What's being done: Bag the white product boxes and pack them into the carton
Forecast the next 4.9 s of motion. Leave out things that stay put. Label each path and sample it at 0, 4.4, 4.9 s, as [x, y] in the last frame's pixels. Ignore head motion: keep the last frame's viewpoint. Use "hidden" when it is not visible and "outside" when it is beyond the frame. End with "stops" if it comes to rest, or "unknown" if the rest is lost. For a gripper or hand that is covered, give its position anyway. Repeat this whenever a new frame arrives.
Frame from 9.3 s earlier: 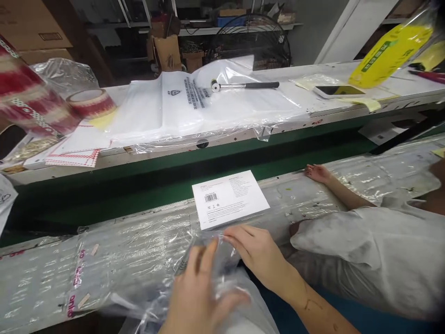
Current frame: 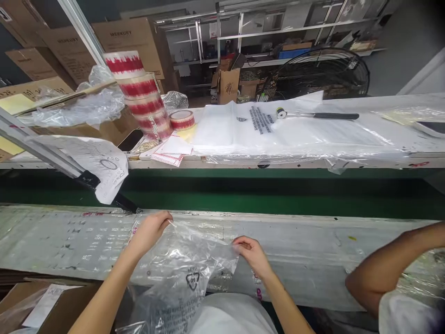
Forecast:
clear plastic bag: [184, 274] hidden [238, 297]

